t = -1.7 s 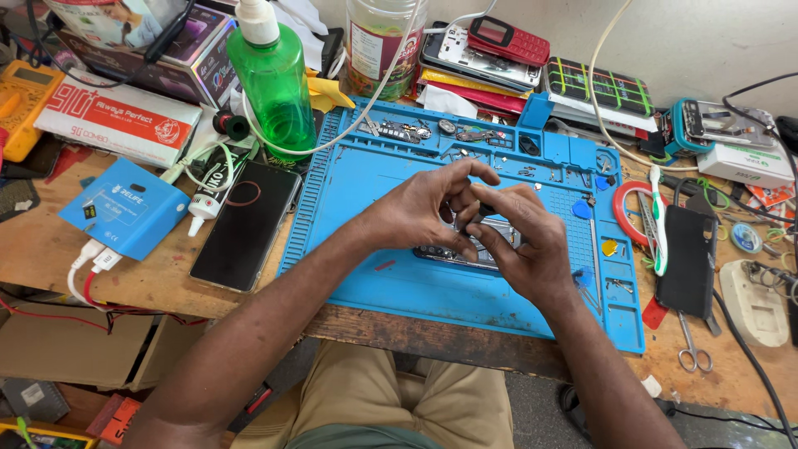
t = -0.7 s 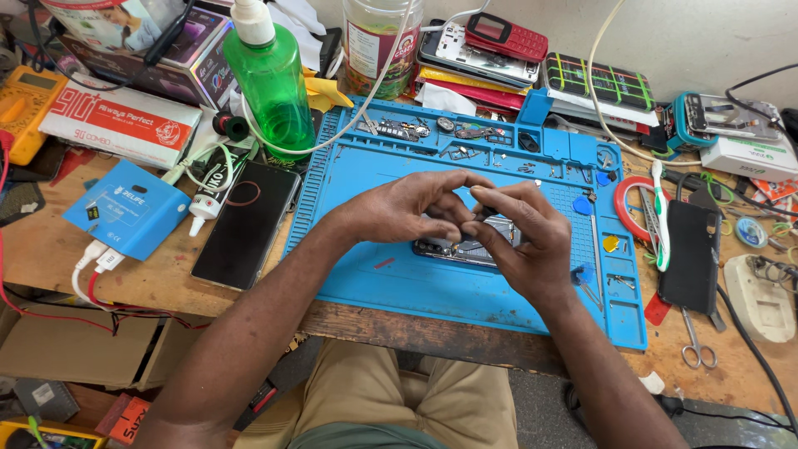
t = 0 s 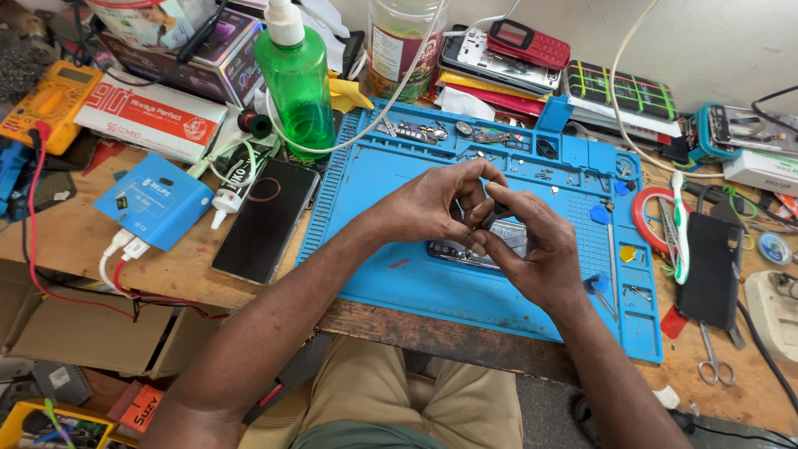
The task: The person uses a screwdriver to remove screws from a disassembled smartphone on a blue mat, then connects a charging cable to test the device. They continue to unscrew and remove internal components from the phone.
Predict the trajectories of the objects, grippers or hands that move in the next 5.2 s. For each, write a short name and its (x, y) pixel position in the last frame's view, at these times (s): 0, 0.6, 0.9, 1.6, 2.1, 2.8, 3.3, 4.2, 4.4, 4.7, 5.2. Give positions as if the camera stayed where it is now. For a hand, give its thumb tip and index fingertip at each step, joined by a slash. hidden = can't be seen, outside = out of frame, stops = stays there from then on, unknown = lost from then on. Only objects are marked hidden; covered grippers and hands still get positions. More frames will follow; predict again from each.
black precision screwdriver: (489, 218) (490, 217) (492, 216) (541, 193) (538, 189) (512, 192) (504, 192) (485, 176) (484, 180) (488, 175) (492, 174)
left hand: (483, 251)/(508, 194) (478, 253)/(500, 198) (458, 195)/(474, 158) (406, 190)/(404, 183) (431, 222)/(423, 210) (395, 204)/(398, 193) (445, 261)/(451, 213) (476, 195)/(487, 137) (483, 208)/(495, 155) (485, 208)/(504, 159) (485, 202)/(501, 148)
right hand: (474, 242)/(489, 186) (479, 238)/(491, 182) (480, 237)/(496, 176) (527, 201)/(601, 147) (522, 202)/(590, 146) (500, 203)/(535, 154) (492, 205)/(522, 156) (472, 195)/(486, 140) (483, 185)/(492, 132) (484, 183)/(494, 136) (484, 191)/(496, 140)

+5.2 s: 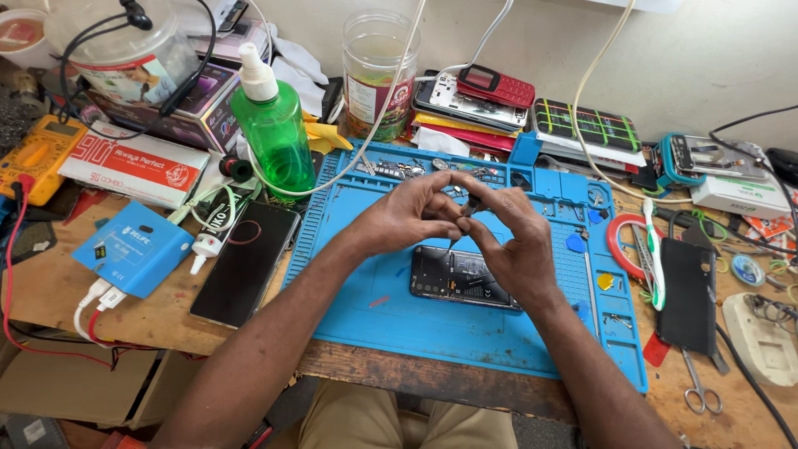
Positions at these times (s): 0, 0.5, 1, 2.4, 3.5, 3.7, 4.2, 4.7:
black precision screwdriver: (466, 210) (464, 215) (469, 214) (470, 224) stops
left hand: (462, 237)/(475, 184) (463, 245)/(478, 197) (467, 244)/(472, 202) (387, 234)/(390, 226) (451, 253)/(475, 199) (459, 262)/(475, 207) stops
right hand: (460, 226)/(467, 179) (457, 231)/(466, 180) (456, 232)/(469, 178) (467, 237)/(478, 183) (459, 239)/(462, 189) (458, 240)/(459, 201) (461, 232)/(461, 194) (454, 242)/(461, 195)

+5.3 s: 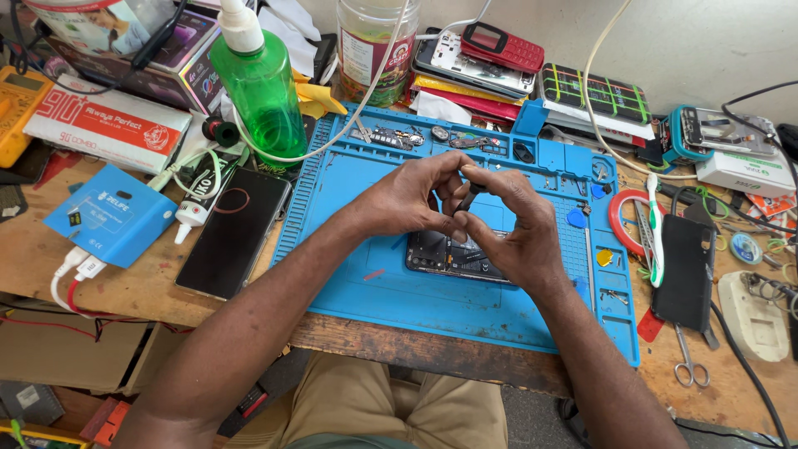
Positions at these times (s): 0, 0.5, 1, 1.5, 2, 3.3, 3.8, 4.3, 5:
black precision screwdriver: (466, 200) (471, 196) (468, 202) (471, 200) (474, 195) (435, 219) (441, 217) (431, 222) (440, 217)
left hand: (458, 232)/(478, 181) (465, 227)/(485, 176) (460, 235)/(486, 178) (463, 236)/(481, 180) (429, 227)/(441, 212) (417, 181)/(420, 167) (426, 235)/(451, 184) (434, 252)/(444, 204) (434, 246)/(447, 198)
right hand: (456, 219)/(468, 169) (461, 214)/(468, 161) (461, 220)/(466, 165) (458, 220)/(471, 157) (474, 207)/(502, 144) (421, 240)/(428, 192) (425, 245)/(437, 188) (429, 238)/(430, 186) (429, 237)/(435, 182)

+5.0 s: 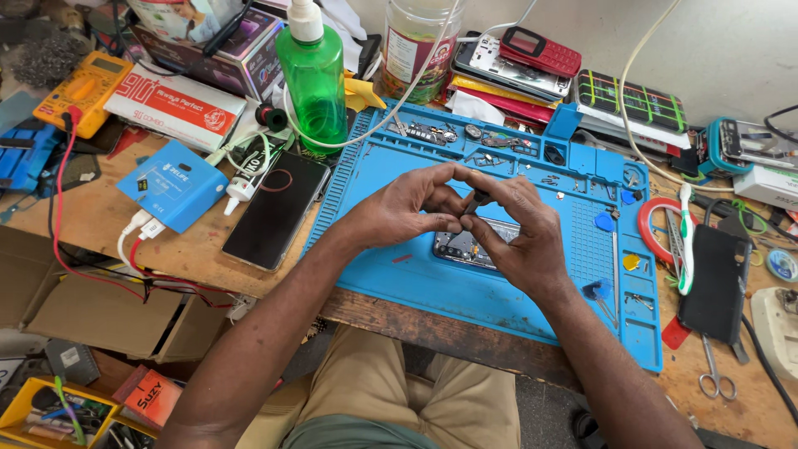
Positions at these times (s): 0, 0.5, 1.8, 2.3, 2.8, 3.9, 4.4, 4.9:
black precision screwdriver: (471, 206) (466, 209) (487, 197) (567, 168) (605, 161) (607, 155) (603, 153) (563, 217)
black motherboard cover plate: (453, 244) (453, 244) (453, 244) (453, 244) (470, 241) (461, 239) (431, 221) (384, 192)
left hand: (463, 234)/(479, 189) (458, 240)/(476, 187) (441, 228)/(446, 212) (409, 199)/(410, 189) (438, 247)/(491, 235) (442, 238)/(480, 229) (424, 205)/(431, 207) (371, 178)/(392, 180)
right hand: (459, 224)/(469, 171) (458, 227)/(466, 175) (482, 211)/(518, 146) (551, 175)/(621, 123) (586, 166)/(666, 110) (583, 160)/(666, 112) (582, 159)/(664, 107) (560, 238)/(552, 195)

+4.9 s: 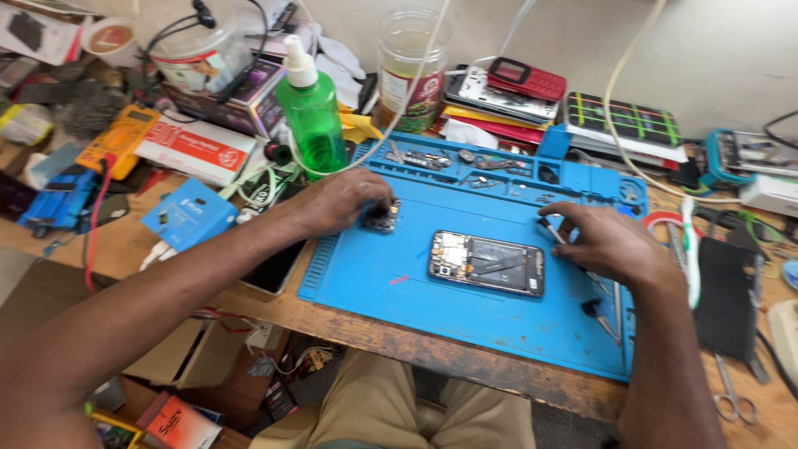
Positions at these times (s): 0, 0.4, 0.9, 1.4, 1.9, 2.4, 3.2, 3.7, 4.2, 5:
opened smartphone with exposed battery: (486, 263) (488, 260) (487, 209) (499, 231) (500, 238) (500, 236) (505, 240) (515, 249) (511, 243) (487, 261)
left hand: (366, 203)/(385, 204) (395, 235)/(414, 206) (444, 217)/(427, 184) (491, 226)/(495, 203) (494, 235)/(502, 203) (493, 231)/(503, 200) (492, 238)/(507, 209) (501, 243)/(518, 213) (481, 232)/(507, 207) (482, 241)/(495, 228)
right hand: (553, 253)/(542, 211) (504, 302)/(480, 224) (486, 249)/(511, 168) (509, 215)/(506, 175) (499, 216)/(489, 175) (499, 212)/(489, 171) (515, 202)/(526, 157) (514, 196)/(517, 177) (530, 201)/(534, 173) (527, 217)/(518, 209)

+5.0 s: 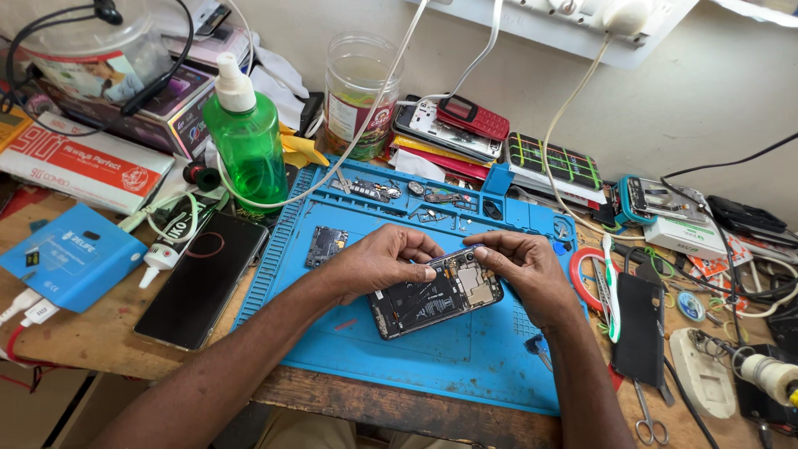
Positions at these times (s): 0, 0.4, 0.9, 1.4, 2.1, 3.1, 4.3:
opened smartphone with exposed battery: (434, 293) (426, 294) (416, 299) (411, 308) stops
left hand: (434, 277)/(445, 263) (428, 280)/(439, 266) (422, 286)/(434, 271) (420, 293)/(433, 273) (418, 294)/(430, 275) (420, 294)/(427, 280) (418, 294)/(423, 283)
right hand: (478, 254)/(468, 244) (471, 262)/(462, 255) (460, 266)/(455, 265) (445, 274)/(445, 281) (450, 273)/(448, 278) (442, 278)/(444, 285) (446, 283)/(446, 282)

